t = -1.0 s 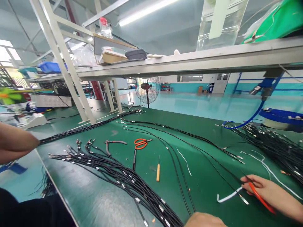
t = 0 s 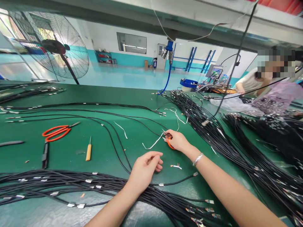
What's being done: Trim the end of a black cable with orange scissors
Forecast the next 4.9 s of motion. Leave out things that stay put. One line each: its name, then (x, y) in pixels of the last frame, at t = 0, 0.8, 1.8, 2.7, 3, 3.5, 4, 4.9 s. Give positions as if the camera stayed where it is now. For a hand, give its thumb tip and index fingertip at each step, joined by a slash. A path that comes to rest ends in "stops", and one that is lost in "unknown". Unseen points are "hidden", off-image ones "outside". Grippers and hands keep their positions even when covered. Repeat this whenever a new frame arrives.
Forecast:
orange-handled scissors: (169, 141) (178, 156) (179, 160) (184, 158) (184, 158) (184, 158) (183, 159) (179, 170)
black cable with metal connector: (102, 113) (117, 124) (115, 127) (119, 138) (119, 137) (118, 138) (114, 136) (107, 136)
left hand: (163, 156)/(163, 155) (161, 152)/(160, 150) (159, 153)/(159, 155) (167, 160)/(170, 160) (167, 160)/(168, 158) (164, 160)/(171, 157) (163, 165)/(167, 167) (158, 155)/(157, 153)
right hand: (164, 138)/(165, 135) (167, 155)/(167, 148) (166, 157)/(166, 151) (172, 155)/(171, 148) (172, 154)/(171, 148) (170, 155)/(170, 149) (170, 152)/(171, 147) (165, 165)/(163, 160)

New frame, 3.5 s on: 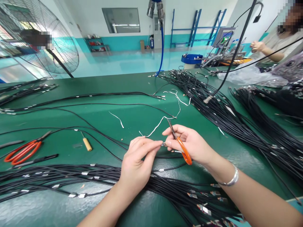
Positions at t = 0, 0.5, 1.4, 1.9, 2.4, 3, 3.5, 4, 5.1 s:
orange-handled scissors: (181, 145) (180, 146) (177, 158) (173, 161) stops
black cable with metal connector: (95, 130) (87, 129) (82, 130) (76, 129) (77, 130) (75, 121) (73, 121) (74, 120) (76, 120)
left hand: (159, 148)/(166, 145) (157, 155)/(161, 156) (150, 144)/(150, 141) (149, 145)/(149, 142) (149, 146)/(149, 142) (148, 147)/(149, 144) (148, 148)/(149, 145) (148, 147)/(148, 145) (147, 145)/(148, 143)
right hand: (165, 143)/(165, 136) (164, 139)/(166, 134) (159, 154)/(158, 148) (160, 165)/(163, 159) (161, 166)/(162, 158) (160, 167)/(160, 160) (160, 166)/(163, 163) (160, 164)/(161, 161) (161, 162)/(163, 160)

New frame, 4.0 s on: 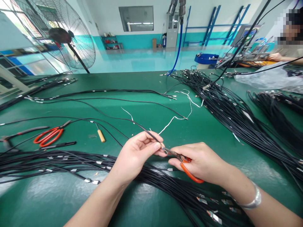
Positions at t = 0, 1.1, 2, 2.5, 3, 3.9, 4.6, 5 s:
orange-handled scissors: (184, 163) (184, 162) (189, 165) (189, 164) (189, 163) stops
black cable with metal connector: (97, 111) (98, 111) (98, 126) (97, 127) (97, 128) (95, 129) stops
right hand: (171, 162)/(172, 160) (172, 160)/(173, 159) (173, 162)/(172, 176) (170, 163)/(173, 172) stops

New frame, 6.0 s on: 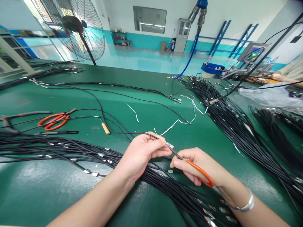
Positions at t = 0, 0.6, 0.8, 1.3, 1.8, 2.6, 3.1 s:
orange-handled scissors: (190, 164) (189, 165) (190, 165) (189, 165) (189, 164) (189, 166) (203, 149)
black cable with metal connector: (105, 120) (104, 120) (104, 120) (104, 120) (104, 120) (104, 118) (124, 114)
left hand: (169, 140)/(167, 143) (168, 140)/(166, 144) (169, 141)/(167, 144) (169, 141)/(167, 144) (169, 140)/(167, 143) (169, 140)/(168, 144) (181, 150)/(179, 164)
right hand: (171, 162)/(173, 171) (171, 162)/(175, 170) (171, 162)/(176, 170) (171, 162)/(176, 171) (171, 162)/(175, 170) (173, 166)/(176, 172) (186, 142)/(188, 137)

